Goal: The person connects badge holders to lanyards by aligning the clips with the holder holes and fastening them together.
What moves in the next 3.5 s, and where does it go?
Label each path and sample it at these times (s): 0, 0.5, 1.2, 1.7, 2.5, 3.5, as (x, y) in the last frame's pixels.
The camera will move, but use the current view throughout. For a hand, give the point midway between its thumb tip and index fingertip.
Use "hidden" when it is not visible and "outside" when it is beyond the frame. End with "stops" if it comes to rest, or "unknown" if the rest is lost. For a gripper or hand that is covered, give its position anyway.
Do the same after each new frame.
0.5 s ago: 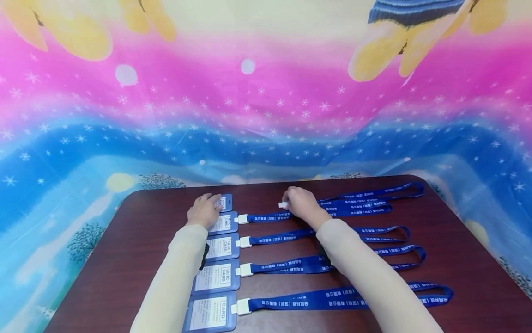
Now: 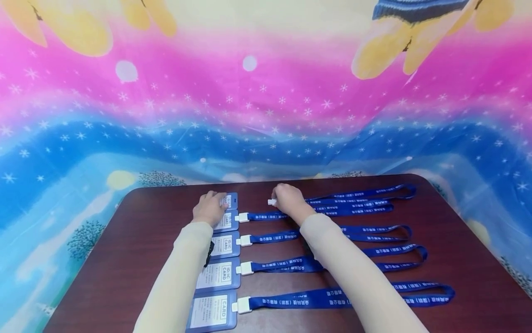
blue lanyard with white clip: (346, 197) (330, 196) (315, 195) stops
right hand: (275, 201) (260, 200) (244, 200) stops

